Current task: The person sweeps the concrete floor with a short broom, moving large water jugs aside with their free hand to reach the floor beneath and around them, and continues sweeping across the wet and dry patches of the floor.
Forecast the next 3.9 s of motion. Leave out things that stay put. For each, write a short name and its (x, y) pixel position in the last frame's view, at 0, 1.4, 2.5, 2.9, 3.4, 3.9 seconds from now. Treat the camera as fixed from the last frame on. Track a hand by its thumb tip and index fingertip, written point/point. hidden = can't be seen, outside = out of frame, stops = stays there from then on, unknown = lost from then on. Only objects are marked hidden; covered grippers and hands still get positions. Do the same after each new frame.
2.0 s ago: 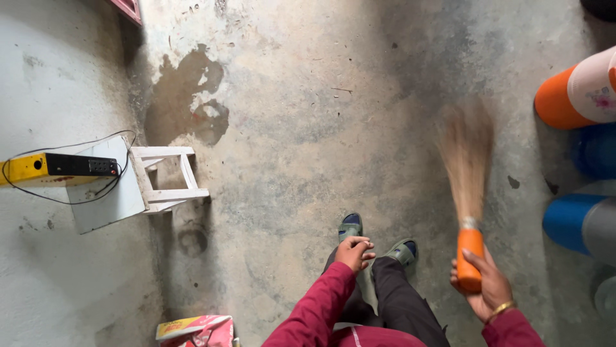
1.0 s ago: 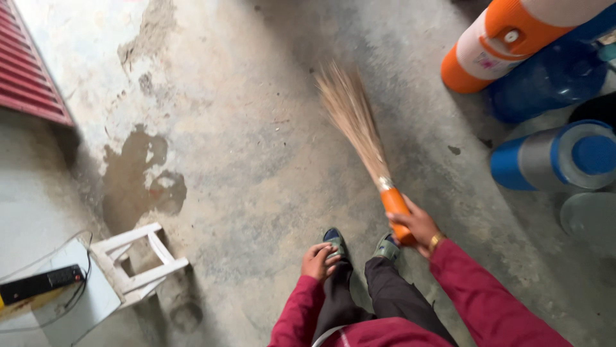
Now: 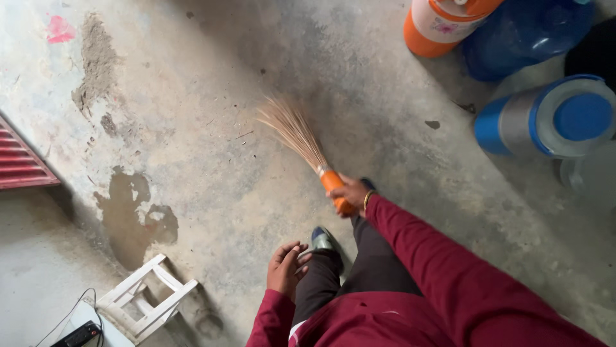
short straw broom with orange handle: (310, 156) (368, 121) (387, 137) (454, 182) (285, 133) (298, 314)
left hand: (295, 249)/(297, 243) (302, 238)/(305, 234) (318, 221)/(321, 217) (315, 233)/(316, 228) (300, 247)/(301, 241) (286, 297)/(287, 290)
right hand: (325, 192)/(326, 172) (379, 186)/(394, 159) (412, 222)/(433, 189) (424, 219)/(435, 217) (343, 195)/(334, 155) (360, 301)/(337, 289)

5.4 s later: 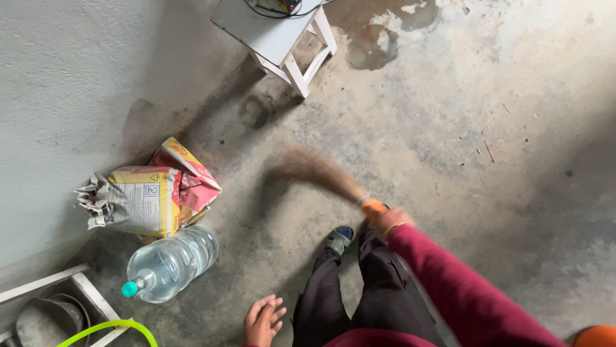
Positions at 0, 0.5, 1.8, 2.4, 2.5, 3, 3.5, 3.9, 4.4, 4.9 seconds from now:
short straw broom with orange handle: (337, 183) (485, 137) (401, 190) (477, 155) (518, 142) (497, 181) (455, 234) (437, 296) outside outside
left hand: (273, 299)/(276, 293) (307, 261)/(309, 256) (327, 266)/(328, 262) (316, 262)/(317, 257) (319, 250)/(321, 246) (389, 205)/(390, 201) (408, 242)/(402, 244) (382, 289)/(375, 286) (337, 335)/(332, 329) outside
right hand: (371, 221)/(378, 221) (475, 206)/(490, 183) (445, 267)/(437, 245) (485, 203)/(502, 205) (510, 188)/(528, 181) (487, 243)/(471, 237) (405, 291)/(388, 270) (358, 311)/(374, 288) outside/(320, 344) outside

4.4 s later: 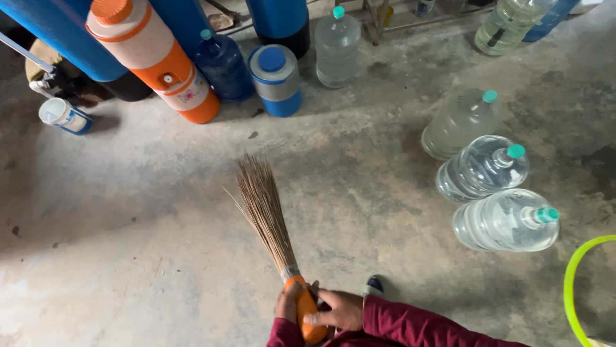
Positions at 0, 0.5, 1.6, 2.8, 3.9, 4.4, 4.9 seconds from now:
short straw broom with orange handle: (279, 251) (330, 206) (358, 119) (377, 43) (386, 58) (362, 85) (325, 98)
left hand: (298, 281)/(305, 280) (354, 237)/(352, 238) (375, 130)/(374, 135) (394, 34)/(395, 42) (419, 45)/(418, 54) (394, 71)/(389, 84) (357, 86)/(351, 97)
right hand: (312, 316)/(307, 292) (414, 256)/(407, 250) (429, 132)/(425, 133) (444, 23)/(438, 30) outside/(412, 1) (418, 30)/(415, 33) (351, 28)/(341, 10)

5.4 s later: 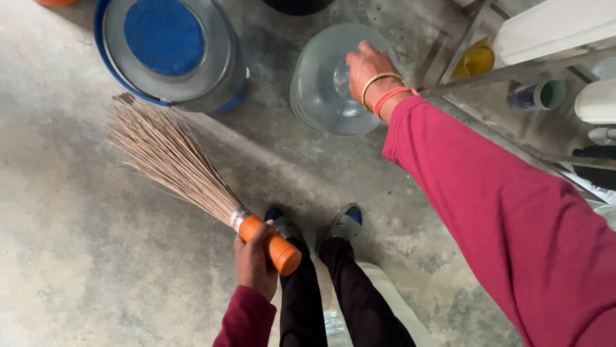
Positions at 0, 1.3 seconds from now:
clear water jug with teal cap: (345, 79) (349, 129)
left hand: (267, 223)/(257, 220) (267, 237)/(253, 232)
right hand: (351, 75)/(347, 62) (335, 171)/(345, 167)

